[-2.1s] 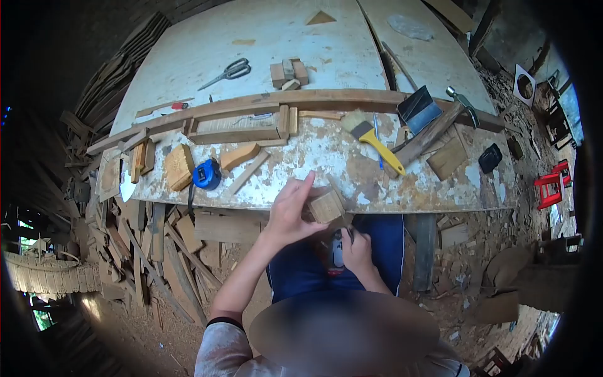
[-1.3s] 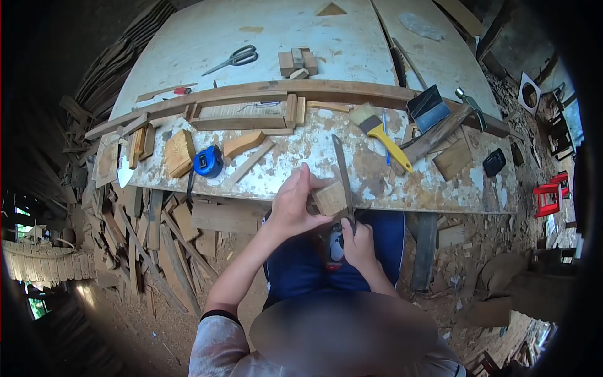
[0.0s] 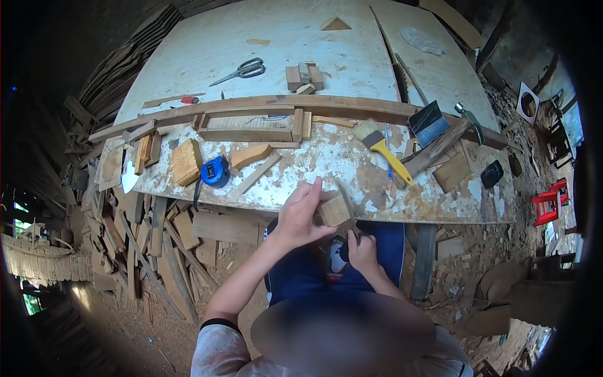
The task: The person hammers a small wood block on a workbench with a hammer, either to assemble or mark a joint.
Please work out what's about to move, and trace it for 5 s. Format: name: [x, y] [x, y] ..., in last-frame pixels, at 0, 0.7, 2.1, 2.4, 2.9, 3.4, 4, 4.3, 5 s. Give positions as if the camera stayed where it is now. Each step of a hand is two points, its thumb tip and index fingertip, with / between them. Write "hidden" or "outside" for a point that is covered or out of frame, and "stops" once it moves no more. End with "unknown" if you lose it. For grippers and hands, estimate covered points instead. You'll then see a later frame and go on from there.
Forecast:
hand saw with black handle: [351, 219] [350, 215] [352, 216] [351, 219] [346, 214] [343, 213] [342, 212] [340, 207] [343, 220]

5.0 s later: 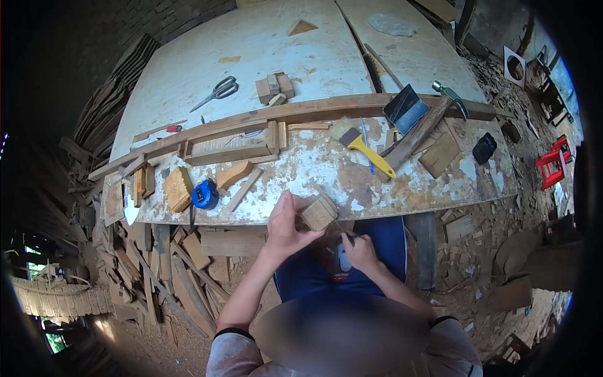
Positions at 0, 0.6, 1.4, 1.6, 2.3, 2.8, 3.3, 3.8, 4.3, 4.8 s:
small wood block: [318, 213] [318, 214] [318, 213] [319, 213] [317, 214] [317, 214] [319, 214] [318, 212] [318, 212] [314, 194]
hand saw with black handle: [336, 221] [335, 215] [340, 220] [345, 223] [336, 209] [334, 205] [341, 220] [346, 226] [347, 228] [363, 203]
left hand: [323, 225]/[286, 188] [323, 228]/[288, 190] [325, 228]/[286, 188] [324, 228]/[289, 187] [324, 226]/[282, 186] [323, 229]/[287, 188] [322, 228]/[290, 185] [323, 226]/[286, 186] [323, 226]/[286, 184] [327, 207]/[289, 166]
right hand: [342, 236]/[346, 239] [341, 234]/[343, 238] [341, 233]/[340, 231] [343, 237]/[343, 238] [337, 234]/[339, 238] [338, 235]/[339, 237] [340, 236]/[343, 240] [343, 236]/[345, 240] [349, 239]/[350, 244] [367, 247]/[370, 245]

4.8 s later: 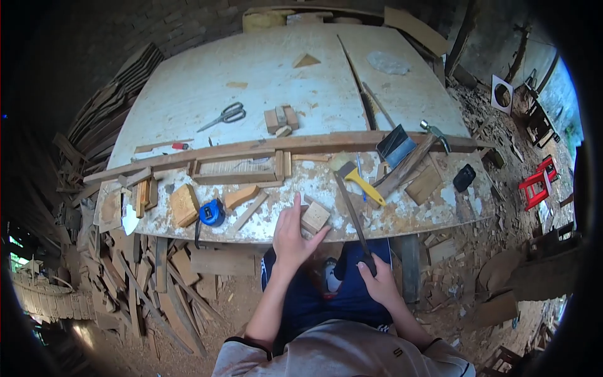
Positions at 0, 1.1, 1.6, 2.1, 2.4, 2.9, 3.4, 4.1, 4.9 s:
hand saw with black handle: [356, 226] [372, 161] stops
claw hammer with wooden handle: [411, 162] [411, 162] [420, 154] [439, 156] [438, 180] [411, 200] [405, 202] stops
left hand: [326, 229]/[297, 193] [319, 232]/[297, 194] [319, 230]/[293, 193] [321, 229]/[292, 192] [322, 226]/[290, 192] [287, 205]/[281, 196] [265, 167]/[265, 165] [275, 157]/[272, 155] [259, 166]/[259, 160]
right hand: [359, 264]/[362, 262] [402, 167]/[420, 156] [408, 158]/[416, 155] [434, 165]/[435, 158] [426, 196]/[424, 179] [404, 210]/[403, 198] [399, 216]/[399, 204] [402, 214]/[402, 203] [398, 214]/[398, 202]

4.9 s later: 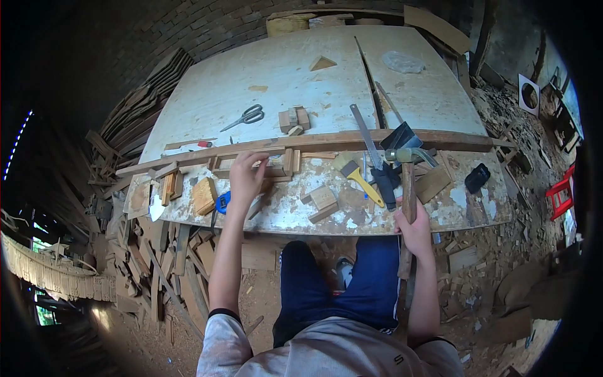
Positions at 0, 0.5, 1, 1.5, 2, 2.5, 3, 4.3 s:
small metal nail: hidden hidden hidden hidden hidden [296, 176] [315, 196] [323, 193]
left hand: [266, 162]/[265, 156] [272, 159]/[273, 157] [271, 158]/[272, 157] [270, 160]/[270, 158] [295, 175]/[296, 174] [296, 184]/[296, 176] [311, 197]/[313, 191] [318, 199]/[322, 193]

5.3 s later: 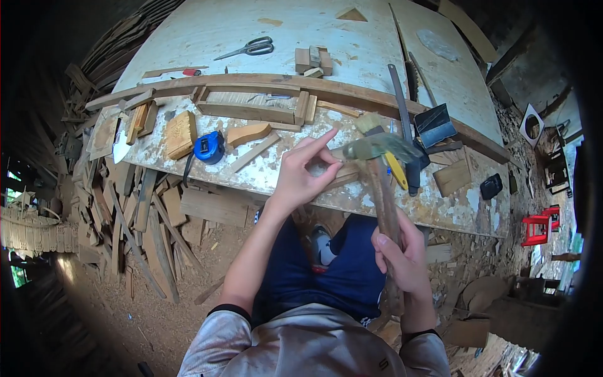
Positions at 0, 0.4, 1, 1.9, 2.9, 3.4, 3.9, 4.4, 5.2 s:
claw hammer with wooden handle: [382, 196] [381, 198] [388, 193] [388, 195] [377, 159] [382, 158] [374, 160] [369, 162] [369, 164]
small metal nail: [337, 158] [337, 159] [340, 162] [340, 162] [345, 163] [348, 167] [345, 169] [345, 170] [337, 164]
left hand: [335, 166]/[335, 129] [335, 166]/[334, 128] [345, 179]/[334, 121] [347, 181]/[322, 112] [349, 181]/[338, 166] [346, 179]/[340, 167] [341, 170]/[338, 169] [339, 172]/[342, 166] [330, 165]/[332, 160]
right hand: [377, 237]/[377, 202] [372, 238]/[374, 203] [383, 229]/[382, 196] [385, 231]/[385, 200] [372, 175]/[367, 152] [377, 175]/[371, 155] [369, 183]/[365, 157] [363, 189]/[361, 162] [362, 189]/[360, 160]

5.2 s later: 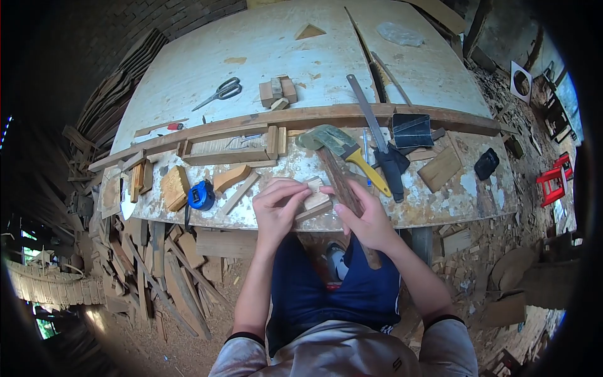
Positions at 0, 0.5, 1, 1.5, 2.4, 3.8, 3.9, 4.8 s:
claw hammer with wooden handle: [340, 183] [340, 183] [340, 183] [340, 184] [341, 185] [356, 200] [348, 205] [383, 208]
left hand: [305, 192]/[304, 187] [306, 193]/[305, 188] [305, 194]/[306, 188] [306, 194]/[306, 189] [306, 196]/[304, 189] [304, 199]/[297, 177] [304, 199]/[297, 178] [320, 218]/[278, 160]
right hand: [337, 209]/[331, 181] [336, 207]/[330, 183] [336, 208]/[330, 182] [336, 210]/[330, 184] [336, 208]/[330, 181] [356, 222]/[357, 197] [357, 222]/[357, 196] [376, 234]/[377, 201]

